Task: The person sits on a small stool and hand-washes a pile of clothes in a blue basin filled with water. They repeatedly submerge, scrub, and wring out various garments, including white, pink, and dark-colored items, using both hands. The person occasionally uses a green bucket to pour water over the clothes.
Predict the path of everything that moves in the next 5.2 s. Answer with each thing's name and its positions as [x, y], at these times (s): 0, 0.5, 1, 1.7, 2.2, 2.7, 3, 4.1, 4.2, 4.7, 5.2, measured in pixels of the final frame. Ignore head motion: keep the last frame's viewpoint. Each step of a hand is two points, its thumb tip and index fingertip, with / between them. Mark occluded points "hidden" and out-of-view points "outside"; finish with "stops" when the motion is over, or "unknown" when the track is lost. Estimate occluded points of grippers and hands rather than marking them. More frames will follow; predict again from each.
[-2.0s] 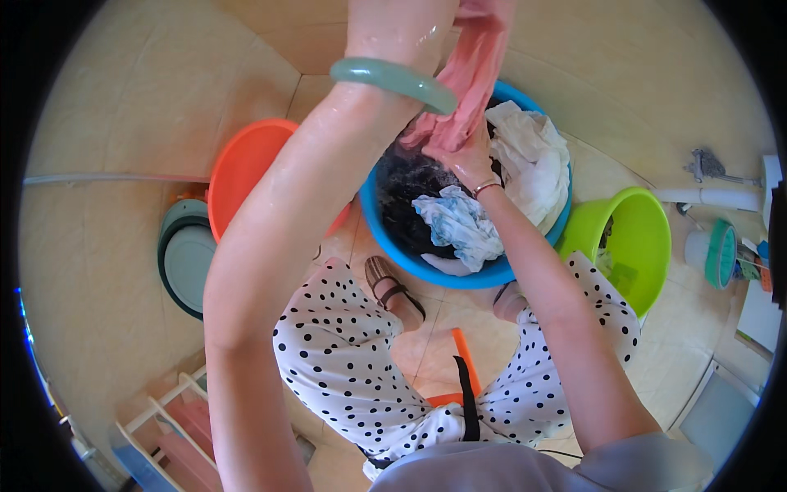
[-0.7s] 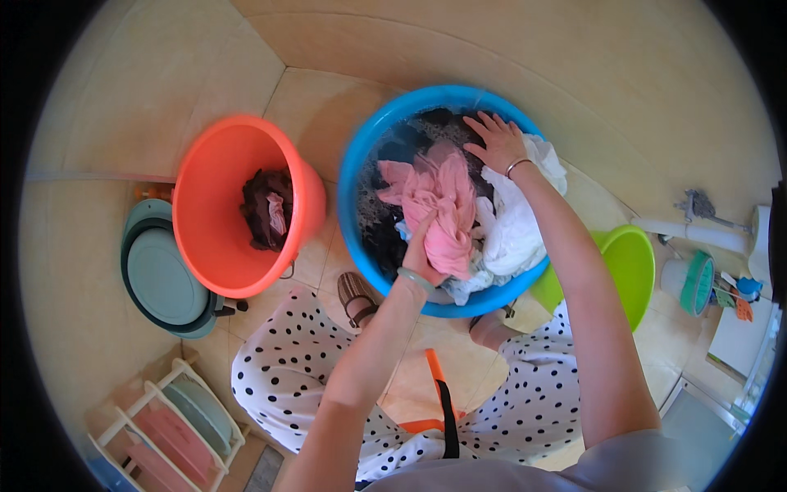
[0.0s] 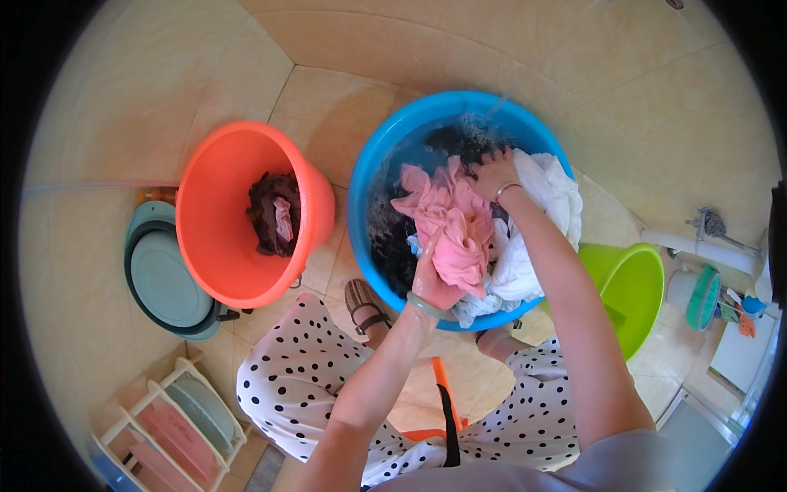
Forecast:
pink garment: [453, 224] [481, 255] [473, 330] [472, 297] [471, 233] [459, 322] [455, 321] [431, 406] [429, 442] [483, 455] [449, 412]
left hand: [436, 231]/[467, 221] [433, 235]/[450, 198] [460, 259]/[513, 254] [523, 262]/[510, 266] [503, 244]/[477, 220] [471, 196]/[489, 205] [456, 176]/[487, 187] [483, 199]/[517, 218] [490, 205]/[530, 222] [543, 207]/[569, 239] [547, 247]/[539, 224]
right hand: [470, 174]/[476, 164] [501, 226]/[457, 206] [513, 248]/[488, 187] [461, 200]/[461, 190] [448, 213]/[464, 195] [487, 186]/[478, 182] [502, 151]/[458, 167] [555, 179]/[485, 137] [553, 181]/[480, 144] [572, 176]/[550, 169] [488, 182]/[471, 177]

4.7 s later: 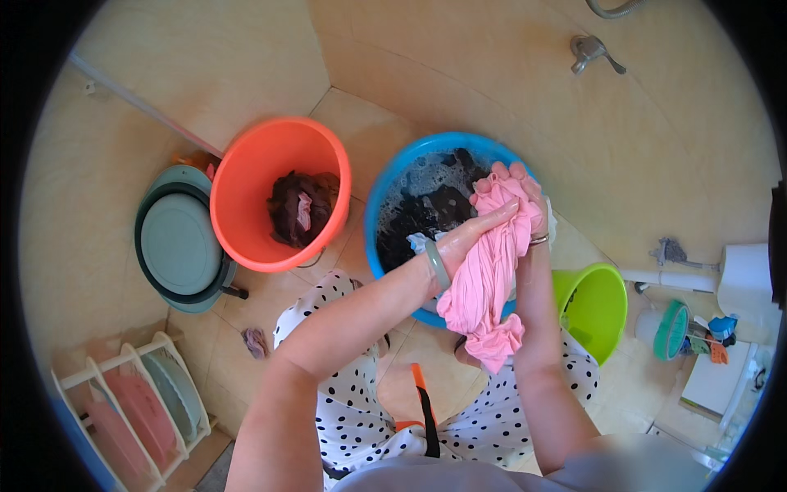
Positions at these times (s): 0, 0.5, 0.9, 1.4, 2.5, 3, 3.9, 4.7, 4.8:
pink garment: [492, 261] [476, 268] [470, 259] [458, 255] [611, 343] [603, 346] [564, 324] stops
white garment: [550, 229] [550, 229] [550, 229] [550, 229] [550, 229] [550, 229] [553, 225] [506, 205] [474, 193]
left hand: [512, 200]/[531, 225] [516, 236]/[511, 225] [501, 238]/[492, 221] [484, 225]/[453, 200] [623, 313]/[615, 306] [627, 320]/[633, 304] [519, 217]/[526, 197] [462, 230]/[467, 191] [436, 213]/[441, 184]
right hand: [533, 184]/[519, 181] [478, 187]/[466, 186] [456, 188]/[457, 191] [471, 184]/[460, 189] [623, 351]/[629, 349] [620, 351]/[624, 348] [536, 231]/[560, 195] [534, 191]/[542, 166] [506, 193]/[508, 162]

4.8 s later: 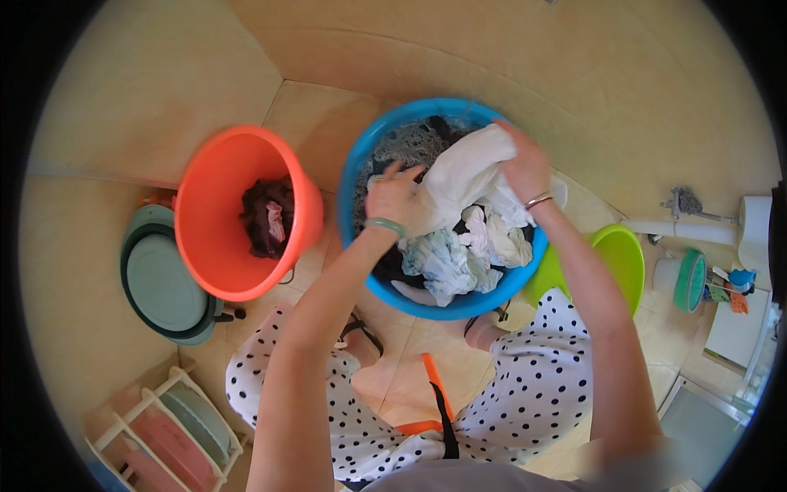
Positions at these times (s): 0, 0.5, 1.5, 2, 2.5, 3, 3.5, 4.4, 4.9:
white garment: [465, 172] [468, 180] [469, 168] [453, 152] [447, 191] [466, 191] [465, 182] [423, 171] [415, 176]
left hand: [428, 196]/[428, 162] [426, 215]/[427, 184] [407, 170]/[405, 162] [383, 182]/[389, 167] [429, 202]/[427, 177] [418, 206]/[413, 195] [406, 180]/[398, 172] [448, 234]/[477, 232] [442, 213]/[426, 191]
right hand: [506, 161]/[502, 125] [430, 192]/[424, 168] [436, 164]/[439, 155] [511, 160]/[502, 145] [436, 204]/[437, 171] [422, 194]/[423, 178] [430, 176]/[434, 175] [462, 166]/[461, 143] [422, 199]/[417, 177]

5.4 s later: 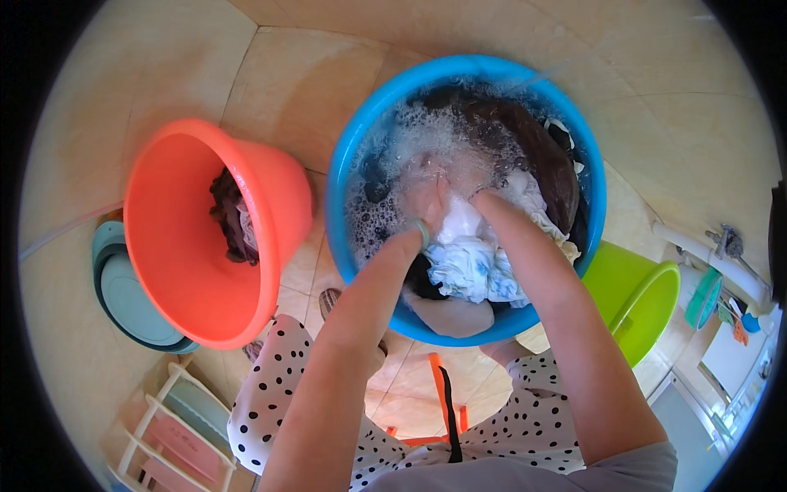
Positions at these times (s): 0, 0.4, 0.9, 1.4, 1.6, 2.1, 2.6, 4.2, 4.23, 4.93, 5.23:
white garment: [453, 203] [456, 191] [441, 174] [454, 150] [438, 155] [453, 158] [464, 151] [577, 269] [582, 265] [625, 206] [567, 193]
left hand: [445, 177]/[435, 162] [442, 140]/[438, 143] [425, 136]/[421, 128] [447, 168]/[438, 147] [452, 175]/[445, 148] [442, 143]/[430, 126] [454, 181]/[447, 134] [579, 270]/[563, 188] [571, 258]/[547, 180] unknown
right hand: [443, 162]/[448, 146] [452, 162]/[460, 151] [421, 184]/[431, 161] [441, 136]/[444, 128] [446, 163]/[448, 146] [447, 142]/[451, 128] [494, 153]/[489, 145] [664, 229]/[683, 183] [663, 226]/[680, 181] [607, 224]/[627, 161] [612, 193]/[644, 160]

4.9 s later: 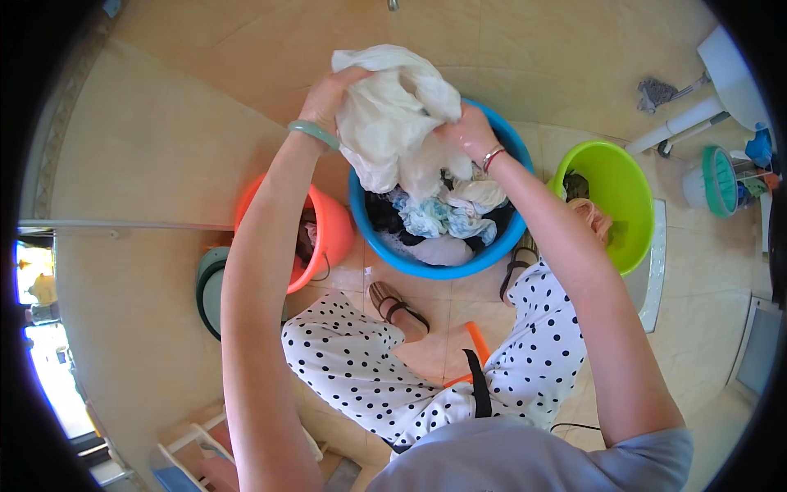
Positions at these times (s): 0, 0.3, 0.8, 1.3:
white garment: [393, 117] [400, 131] [406, 149] [419, 153]
left hand: [368, 71]/[379, 72] [368, 85]/[380, 87] [347, 100]/[365, 99] [420, 153]/[405, 94]
right hand: [432, 131]/[434, 105] [458, 124]/[466, 98] [438, 181]/[438, 168] [413, 135]/[413, 119]

